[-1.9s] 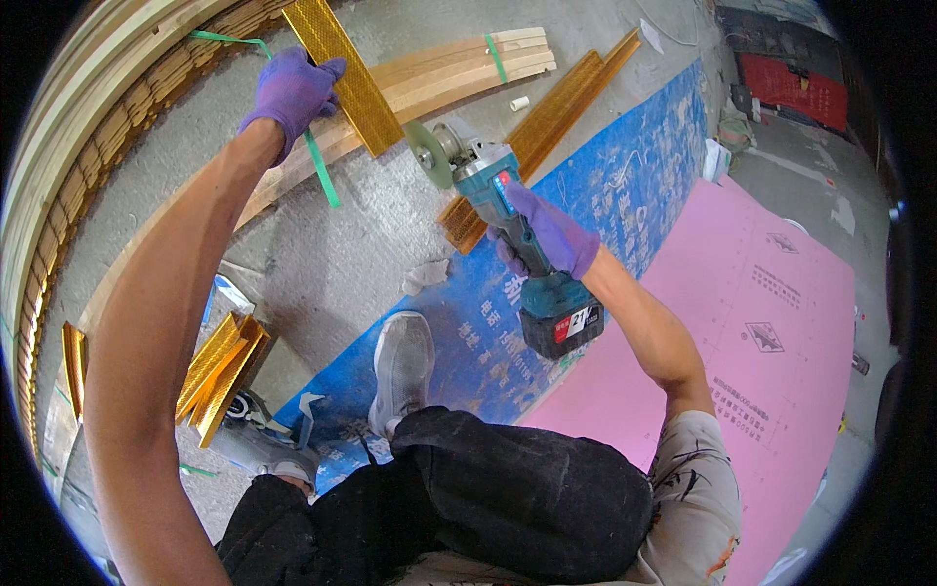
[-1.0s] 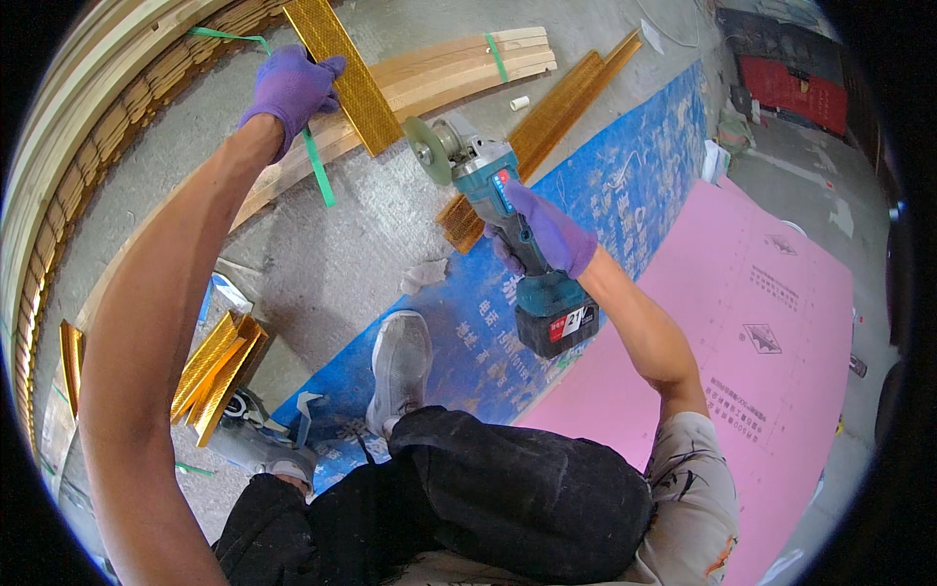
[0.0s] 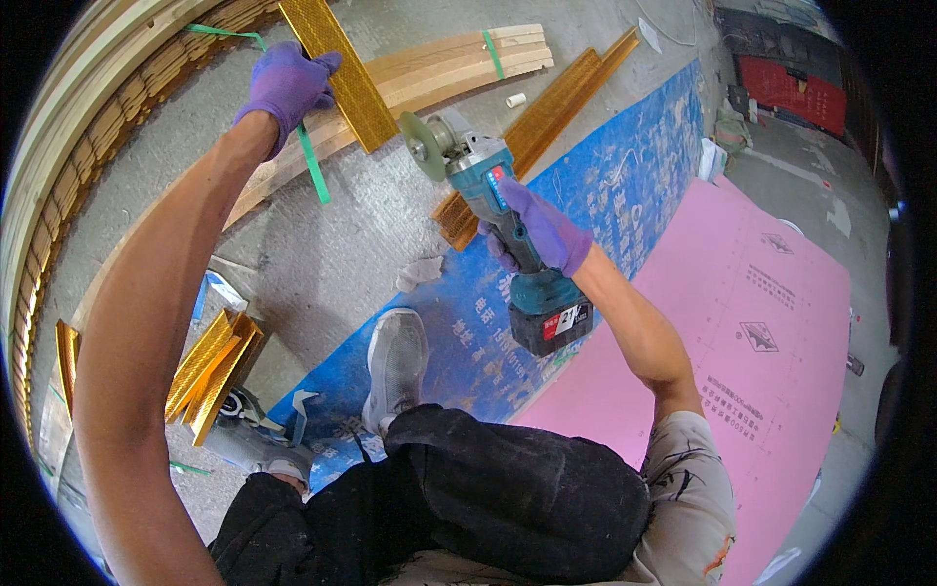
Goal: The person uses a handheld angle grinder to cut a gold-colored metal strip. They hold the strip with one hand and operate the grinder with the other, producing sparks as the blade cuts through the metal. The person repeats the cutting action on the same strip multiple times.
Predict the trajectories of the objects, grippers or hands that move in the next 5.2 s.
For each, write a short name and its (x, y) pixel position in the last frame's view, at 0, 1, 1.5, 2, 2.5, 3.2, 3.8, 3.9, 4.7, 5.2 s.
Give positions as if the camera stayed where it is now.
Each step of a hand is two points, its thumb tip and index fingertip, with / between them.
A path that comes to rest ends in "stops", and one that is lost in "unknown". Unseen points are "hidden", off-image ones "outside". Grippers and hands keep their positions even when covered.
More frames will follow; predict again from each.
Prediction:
teal cordless angle grinder: (504, 227) (502, 226) (500, 221) (495, 206) (491, 200) (495, 210) (489, 242) (486, 242) (481, 238) (477, 230)
right hand: (501, 177)/(487, 228) (500, 177)/(487, 225) (501, 168)/(484, 220) (494, 149)/(479, 203) (489, 141)/(474, 193) (490, 154)/(474, 206) (482, 192)/(470, 242) (480, 194)/(469, 244) (475, 189)/(465, 240) (469, 181)/(459, 227)

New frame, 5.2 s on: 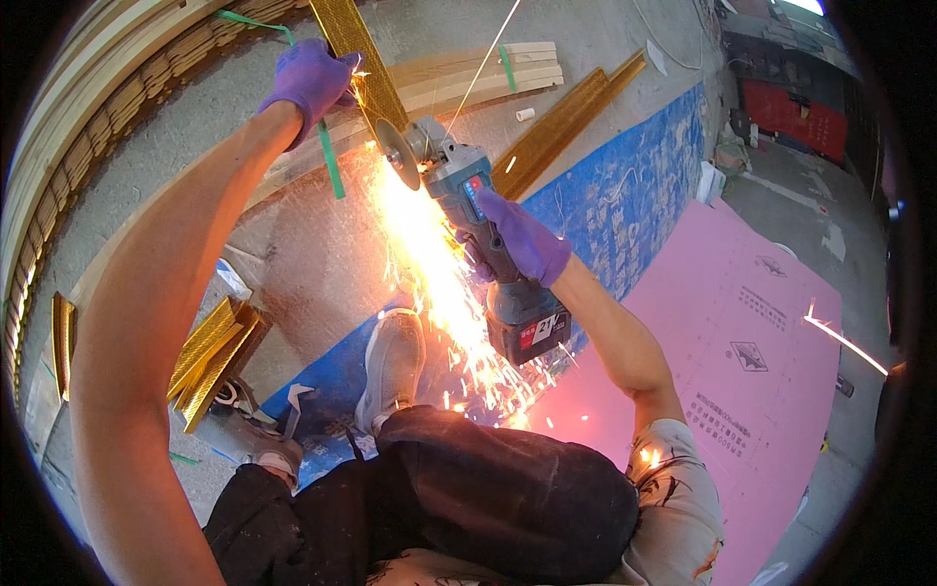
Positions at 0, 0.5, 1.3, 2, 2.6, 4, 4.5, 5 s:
teal cordless angle grinder: (482, 236) (479, 230) (476, 223) (475, 219) (474, 225) (518, 247) (504, 247) (508, 237)
short gold metal strip: (360, 67) (359, 67) (359, 64) (358, 65) (361, 66) (377, 77) (369, 67) (371, 67)
left hand: (362, 55)/(353, 68) (365, 55)/(354, 69) (363, 55)/(352, 69) (363, 53)/(352, 72) (363, 56)/(350, 72) (378, 72)/(341, 48) (369, 52)/(361, 62) (370, 52)/(359, 64)
right hand: (478, 189)/(464, 232) (477, 183)/(463, 228) (472, 173)/(460, 222) (471, 168)/(455, 217) (466, 179)/(455, 229) (544, 206)/(498, 249) (512, 207)/(486, 248) (513, 192)/(497, 243)

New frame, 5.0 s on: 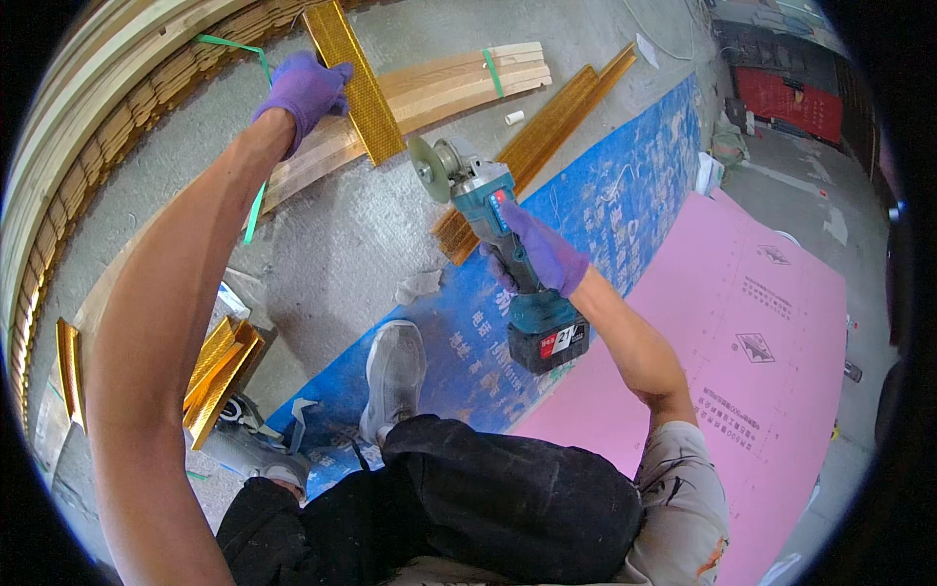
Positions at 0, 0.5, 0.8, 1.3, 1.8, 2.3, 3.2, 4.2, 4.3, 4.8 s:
teal cordless angle grinder: (502, 245) (500, 243) (499, 242) (497, 243) (498, 240) (496, 237) (492, 219) (488, 206) (488, 209) (494, 248)
right hand: (504, 199)/(491, 251) (500, 199)/(486, 249) (502, 199)/(487, 247) (501, 198)/(485, 246) (500, 196)/(476, 236) (497, 190)/(482, 234) (494, 167)/(479, 221) (485, 156)/(468, 203) (486, 157)/(469, 204) (495, 205)/(479, 254)

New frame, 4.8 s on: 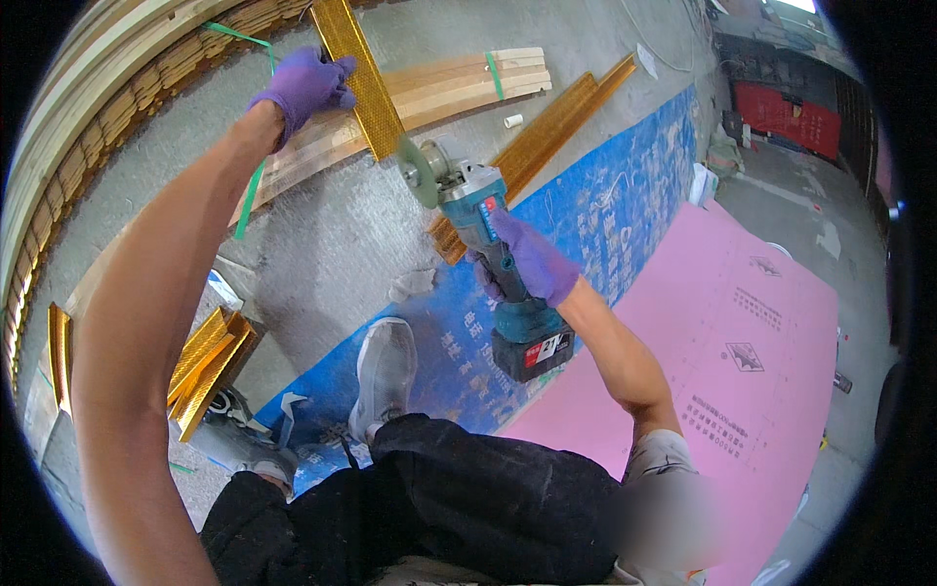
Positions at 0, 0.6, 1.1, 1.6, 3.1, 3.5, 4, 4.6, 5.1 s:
teal cordless angle grinder: (490, 249) (477, 251) (477, 250) (477, 249) (470, 232) (468, 228) (465, 225) (463, 219) (488, 263)
right hand: (494, 206)/(475, 255) (479, 208)/(466, 257) (480, 207)/(462, 254) (479, 204)/(458, 250) (473, 189)/(454, 233) (471, 183)/(450, 223) (466, 178)/(450, 224) (461, 172)/(443, 219) (506, 215)/(475, 262)

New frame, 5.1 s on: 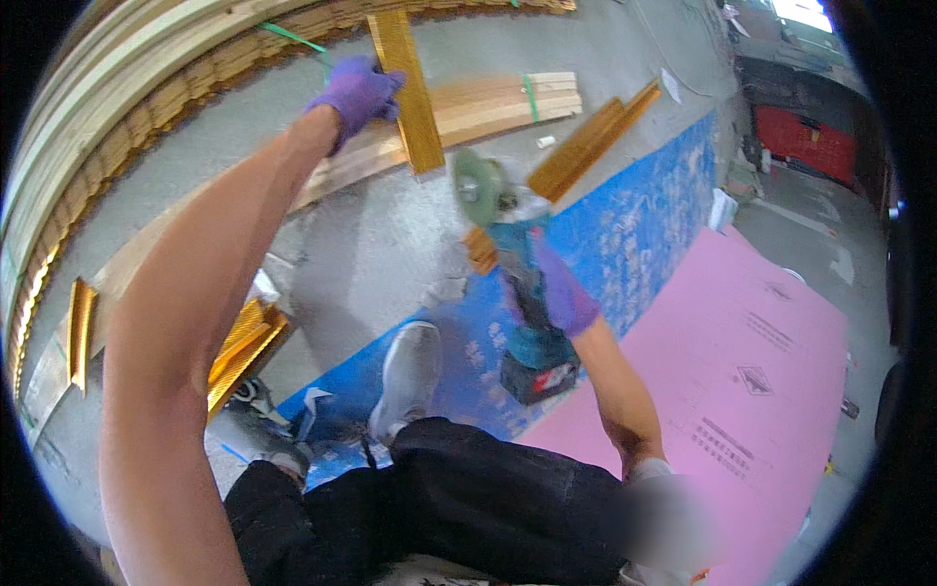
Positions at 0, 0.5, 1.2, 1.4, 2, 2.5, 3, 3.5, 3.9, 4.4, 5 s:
teal cordless angle grinder: (521, 274) (535, 277) (542, 275) (551, 273) (560, 268) (545, 266) (537, 261) (538, 252) (531, 251) (529, 250) (528, 242)
short gold metal strip: (407, 91) (200, 355) (178, 331) (178, 331) hidden hidden hidden hidden hidden hidden hidden
short gold metal strip: (80, 334) (80, 334) (105, 225) (332, 124) (407, 104) (417, 91) (410, 80) stops
left hand: (406, 73)/(404, 85) (218, 326)/(209, 305) (109, 261)/(86, 225) (306, 119)/(344, 86) (378, 129)/(385, 84) (412, 101)/(383, 57) (409, 86)/(391, 81) (418, 81)/(404, 77) stops
right hand: (541, 230)/(509, 272) (575, 236)/(524, 273) (582, 236)/(520, 265) (597, 241)/(534, 266) (593, 240)/(541, 260) (573, 236)/(527, 260) (565, 225)/(520, 261) (548, 209)/(523, 254) (537, 207)/(515, 253) (536, 208)/(513, 251) (535, 196)/(512, 242)

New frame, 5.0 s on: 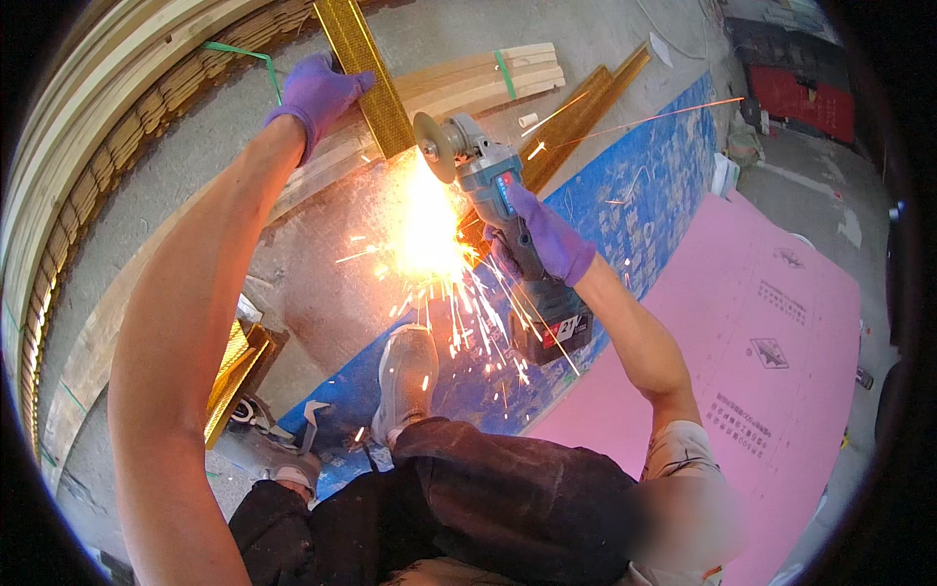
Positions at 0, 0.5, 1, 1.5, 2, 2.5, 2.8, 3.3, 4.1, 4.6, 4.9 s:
teal cordless angle grinder: (511, 233) (509, 222) (507, 215) (502, 214) (511, 238) (509, 253) (503, 252) (501, 250) (500, 244) (496, 233) (492, 228)
left hand: (371, 78)/(362, 74) (374, 78)/(366, 73) (373, 78)/(367, 72) (373, 77)/(364, 73) (376, 76)/(363, 76) (368, 59)/(358, 73) stops
right hand: (512, 182)/(495, 234) (506, 172)/(487, 214) (505, 165)/(483, 210) (502, 157)/(483, 205) (516, 190)/(495, 235) (509, 206)/(492, 252) (502, 204)/(488, 254) (498, 202)/(485, 253) (498, 199)/(482, 243) (496, 188)/(477, 228) (493, 182)/(475, 223)

